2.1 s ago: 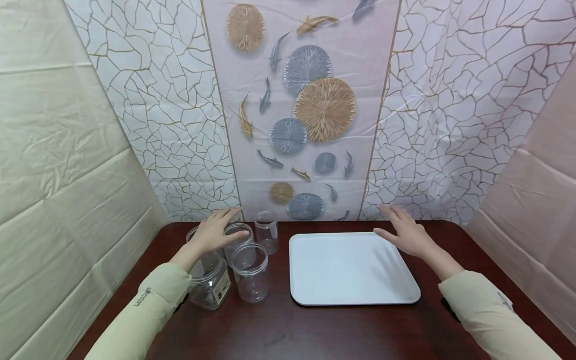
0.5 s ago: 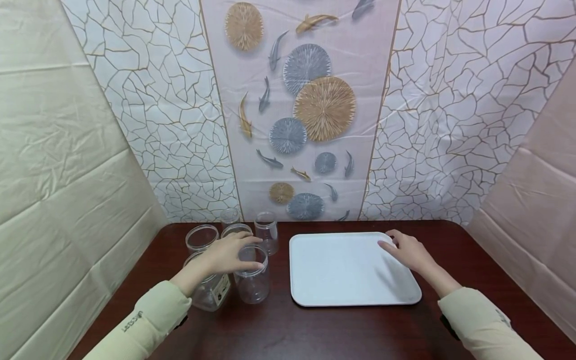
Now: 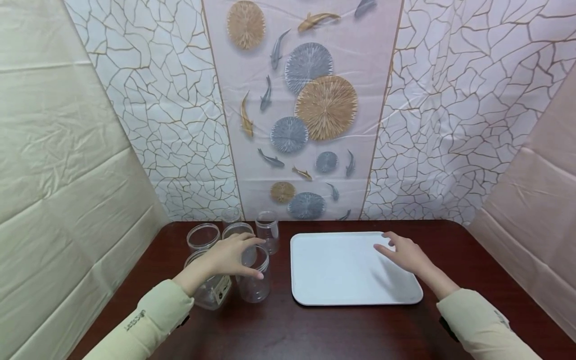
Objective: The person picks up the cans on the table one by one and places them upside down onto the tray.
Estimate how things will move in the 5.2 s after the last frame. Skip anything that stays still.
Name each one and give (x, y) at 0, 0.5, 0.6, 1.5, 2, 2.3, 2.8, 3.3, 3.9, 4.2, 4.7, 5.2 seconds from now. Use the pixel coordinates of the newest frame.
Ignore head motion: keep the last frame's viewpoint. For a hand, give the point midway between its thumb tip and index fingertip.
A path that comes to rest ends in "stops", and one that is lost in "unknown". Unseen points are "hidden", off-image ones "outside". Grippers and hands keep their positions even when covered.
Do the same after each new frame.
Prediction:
tall clear round plastic jar: (253, 275) (253, 275) (253, 275) (253, 273) (259, 265) (262, 258) (265, 252) (271, 241) (278, 222) (279, 216) (293, 214) (302, 213)
left hand: (271, 257) (273, 261) (272, 260) (269, 259) (272, 251) (272, 246) (272, 240) (273, 229) (276, 214) (275, 208) (283, 206) (287, 206)
right hand: (382, 240) (376, 242) (376, 243) (366, 244) (362, 237) (360, 233) (358, 226) (360, 219) (360, 211) (361, 207) (360, 203) (358, 201)

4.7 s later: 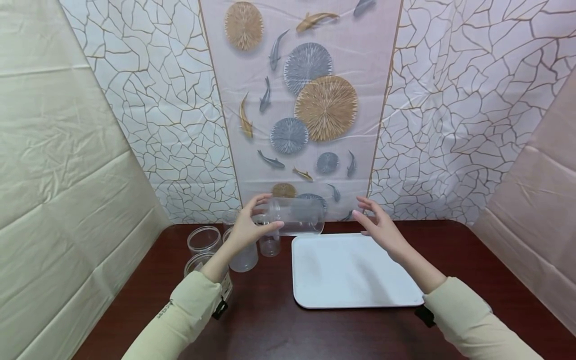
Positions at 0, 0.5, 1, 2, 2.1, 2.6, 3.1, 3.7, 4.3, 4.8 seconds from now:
tall clear round plastic jar: (293, 216) (303, 215) (315, 217) (326, 222) (326, 222) (327, 223) (330, 224) (335, 227) (342, 227) (347, 226)
left hand: (283, 208) (287, 208) (297, 211) (309, 213) (309, 214) (310, 214) (310, 218) (311, 234) (302, 255) (298, 262)

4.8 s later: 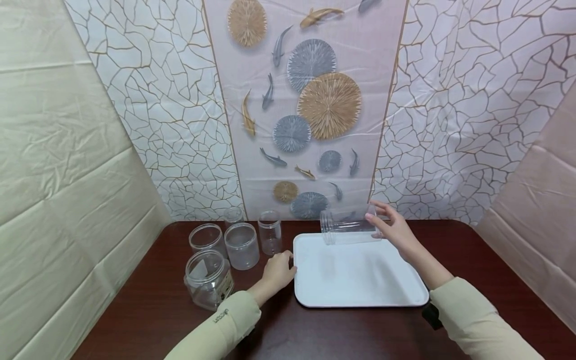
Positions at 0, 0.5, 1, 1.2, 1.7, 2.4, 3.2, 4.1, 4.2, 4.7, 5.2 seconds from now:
tall clear round plastic jar: (349, 225) (352, 225) (356, 223) (359, 221) (367, 223) (372, 227) (381, 228) (387, 231) stops

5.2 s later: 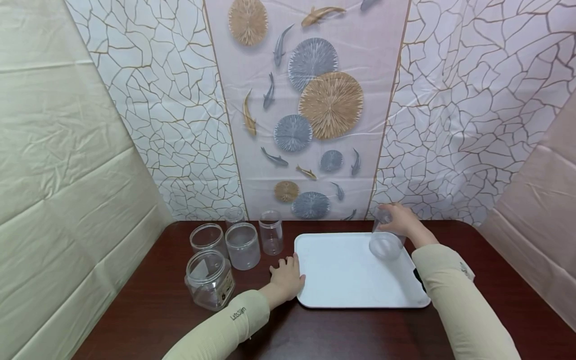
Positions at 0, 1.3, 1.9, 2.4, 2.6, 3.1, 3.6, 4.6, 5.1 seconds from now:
right hand: (383, 216) (383, 216) (382, 214) (379, 213) (378, 213) (368, 211) (356, 213) (348, 217) (355, 220)

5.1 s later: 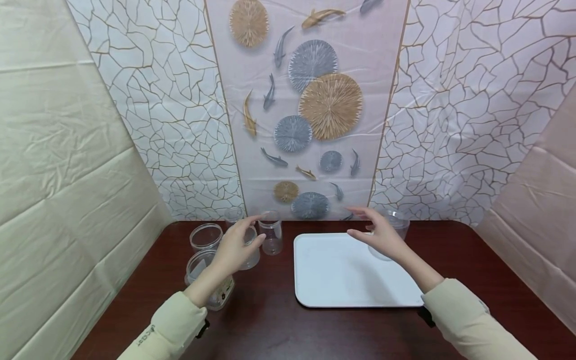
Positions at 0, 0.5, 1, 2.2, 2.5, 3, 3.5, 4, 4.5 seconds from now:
clear square jar with label: (210, 280) (210, 280) (210, 280) (211, 280) (210, 279) (215, 276) (218, 274) (232, 271) (248, 259)
left hand: (269, 225) (257, 238) (243, 246) (230, 262) (230, 263) (231, 260) (234, 258) (242, 254) (249, 243)
right hand: (354, 220) (357, 221) (363, 226) (366, 235) (365, 235) (363, 236) stops

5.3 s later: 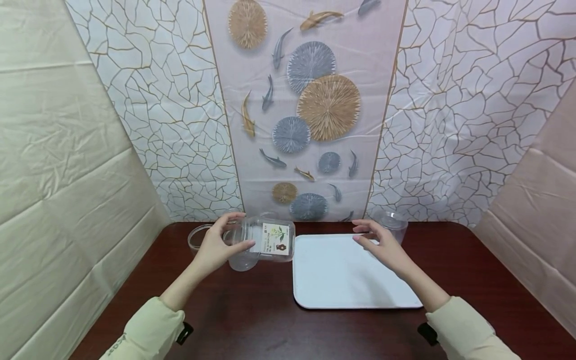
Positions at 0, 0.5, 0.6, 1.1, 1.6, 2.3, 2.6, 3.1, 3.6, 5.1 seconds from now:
clear square jar with label: (262, 238) (276, 229) (281, 227) (299, 223) (312, 226) (320, 226) (322, 226) (325, 226) (325, 226) (333, 229)
left hand: (257, 228) (266, 219) (269, 218) (284, 215) (297, 216) (305, 216) (306, 216) (307, 216) (309, 216) (301, 217)
right hand: (358, 228) (357, 224) (356, 223) (353, 217) (349, 212) (351, 208) (350, 207) (349, 208) (350, 209) (356, 208)

